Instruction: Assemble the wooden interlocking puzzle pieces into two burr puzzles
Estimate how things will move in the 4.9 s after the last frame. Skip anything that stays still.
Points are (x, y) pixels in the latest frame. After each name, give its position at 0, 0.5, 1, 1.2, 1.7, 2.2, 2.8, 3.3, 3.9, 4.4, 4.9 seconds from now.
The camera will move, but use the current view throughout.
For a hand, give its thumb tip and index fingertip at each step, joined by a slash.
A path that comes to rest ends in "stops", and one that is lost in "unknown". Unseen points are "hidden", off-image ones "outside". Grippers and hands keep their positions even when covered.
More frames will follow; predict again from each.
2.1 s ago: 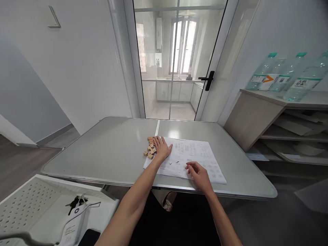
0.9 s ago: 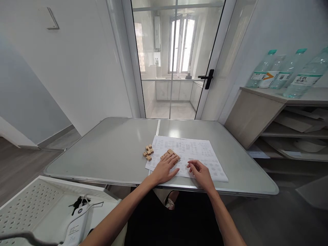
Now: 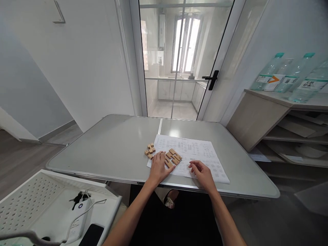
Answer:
flat slotted wooden piece: (175, 154) (175, 154) (175, 154) (174, 152) (176, 153) (176, 153) (176, 153) (177, 152) (172, 162) (174, 163) (175, 164)
flat slotted wooden piece: (173, 159) (173, 159) (171, 158) (170, 157) (174, 159) (174, 165) (173, 162) (176, 161) stops
left hand: (174, 166)/(167, 152) (174, 173)/(168, 156) (174, 173)/(168, 156) (174, 172)/(167, 154) (172, 167)/(163, 152) (171, 167)/(164, 151) (170, 165)/(162, 151) (170, 166)/(162, 152) (169, 167)/(162, 152) (170, 171)/(166, 153) (171, 171)/(167, 153)
right hand: (191, 164)/(190, 163) (191, 164)/(189, 164) (176, 161)/(174, 158) (174, 161)/(172, 156) (177, 160)/(175, 164) (179, 162)/(175, 168) (179, 161)/(180, 159) (178, 153)/(179, 155) (177, 160)/(174, 164) (179, 161)/(175, 164) (180, 162)/(175, 164)

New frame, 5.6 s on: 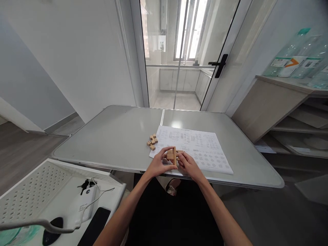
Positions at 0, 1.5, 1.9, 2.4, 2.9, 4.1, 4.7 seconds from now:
flat slotted wooden piece: (175, 157) (174, 156) (174, 156) (174, 156) (176, 154) (155, 151) (163, 152)
flat slotted wooden piece: (172, 156) (172, 157) (173, 156) (172, 156) (174, 152) (163, 158) (167, 158)
left hand: (178, 169)/(175, 148) (176, 167)/(175, 146) (176, 166)/(175, 146) (176, 167)/(174, 146) (179, 168)/(174, 144) (156, 145)/(160, 158) (159, 146)/(162, 158)
right hand: (179, 154)/(175, 157) (179, 153)/(177, 158) (179, 153)/(177, 157) (179, 153)/(177, 158) (181, 149)/(179, 154) (180, 152)/(179, 148) (180, 151)/(179, 153)

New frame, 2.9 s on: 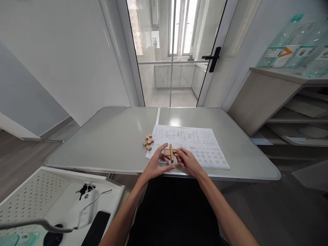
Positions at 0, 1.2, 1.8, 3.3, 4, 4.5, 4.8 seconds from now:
flat slotted wooden piece: (171, 154) (150, 152) (158, 153) hidden (160, 160) (162, 157) (171, 155)
flat slotted wooden piece: (168, 152) (158, 160) (162, 160) hidden (164, 166) (166, 164) (166, 154)
flat slotted wooden piece: hidden (171, 151) (173, 150) (158, 158) (157, 161) (157, 162) (169, 152)
left hand: (175, 168)/(169, 144) (151, 147)/(156, 159) (154, 147)/(158, 159) unknown
right hand: (177, 149)/(175, 154) (176, 151)/(175, 147) (176, 151)/(176, 152) (161, 153)/(160, 154) (162, 155)/(162, 154) (165, 155)/(167, 158) (175, 148)/(176, 151)

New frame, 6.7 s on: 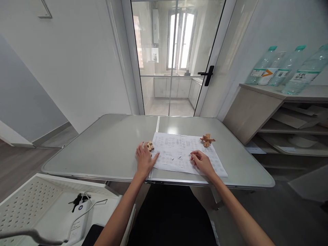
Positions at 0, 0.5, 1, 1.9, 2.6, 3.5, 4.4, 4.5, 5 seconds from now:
left hand: (157, 152)/(149, 143) (156, 149)/(150, 144) (158, 149)/(152, 143) (158, 151)/(152, 144) (180, 167)/(177, 155) (173, 167)/(169, 152) (170, 166)/(167, 153) stops
right hand: (191, 154)/(190, 155) (191, 154)/(190, 155) (192, 154)/(190, 155) (192, 154)/(191, 155) (193, 156)/(191, 157) (192, 157)/(191, 157) (177, 165)/(175, 153) (176, 166)/(174, 153) (176, 163)/(176, 154)

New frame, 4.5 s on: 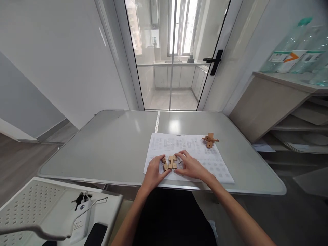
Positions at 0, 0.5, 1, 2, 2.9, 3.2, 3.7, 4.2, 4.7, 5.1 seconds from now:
pale notched wooden block: (165, 163) (165, 163) (162, 147) (170, 138) (169, 137) (169, 137) (169, 135) (163, 131) (165, 132) (168, 133)
pale notched wooden block: (175, 162) (176, 161) (179, 149) (173, 137) (170, 139) (170, 141) (169, 140) (163, 135) (166, 136) (169, 138)
pale notched wooden block: (171, 163) (171, 163) (171, 163) (171, 163) (171, 163) (171, 163) (171, 163) (170, 163) (169, 149) (178, 134)
left hand: (169, 170)/(166, 156) (169, 170)/(166, 156) (166, 152)/(161, 141) (174, 143)/(171, 133) (174, 142)/(171, 133) (173, 142)/(170, 132) (173, 141)/(170, 132) (165, 132)/(163, 129) (169, 135)/(164, 129) (173, 138)/(169, 130)
right hand: (176, 171)/(175, 156) (176, 168)/(176, 157) (177, 150)/(175, 147) (176, 135)/(171, 135) (174, 138)/(172, 138) (174, 140)/(171, 139) (173, 141)/(171, 140) (169, 159)/(168, 154) (170, 148)/(172, 149) (181, 132)/(178, 136)

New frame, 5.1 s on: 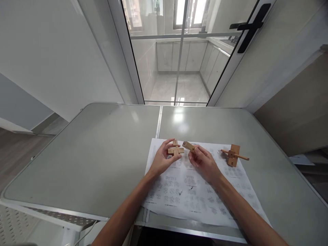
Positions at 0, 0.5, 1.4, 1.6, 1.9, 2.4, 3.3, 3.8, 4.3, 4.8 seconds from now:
pale notched wooden block: (175, 146) (178, 150) (175, 148) (177, 149) (178, 149) (181, 155) (179, 155) (180, 159) (181, 156) (179, 154)
pale notched wooden block: (176, 151) (178, 154) (173, 151) (175, 153) (175, 153) (176, 153) (177, 156) (181, 161) (184, 160) (184, 159)
pale notched wooden block: (190, 147) (189, 147) (193, 146) (194, 147) (194, 149) (191, 148) (185, 155) (185, 159) (185, 155) (184, 155)
left hand: (182, 156)/(176, 140) (183, 158)/(180, 141) (176, 148)/(175, 148) (175, 147)/(176, 146) (176, 148)/(177, 143) (177, 150)/(179, 142) (180, 154)/(178, 147) (182, 157)/(181, 152) (191, 172)/(187, 150) (189, 169)/(186, 148)
right hand: (196, 148)/(190, 151) (194, 147)/(189, 146) (198, 145)/(193, 146) (200, 144)/(193, 144) (197, 145)/(190, 142) (193, 148)/(189, 139) (182, 162)/(181, 153) (179, 167)/(179, 162) (184, 157)/(180, 158) (187, 155)/(183, 153)

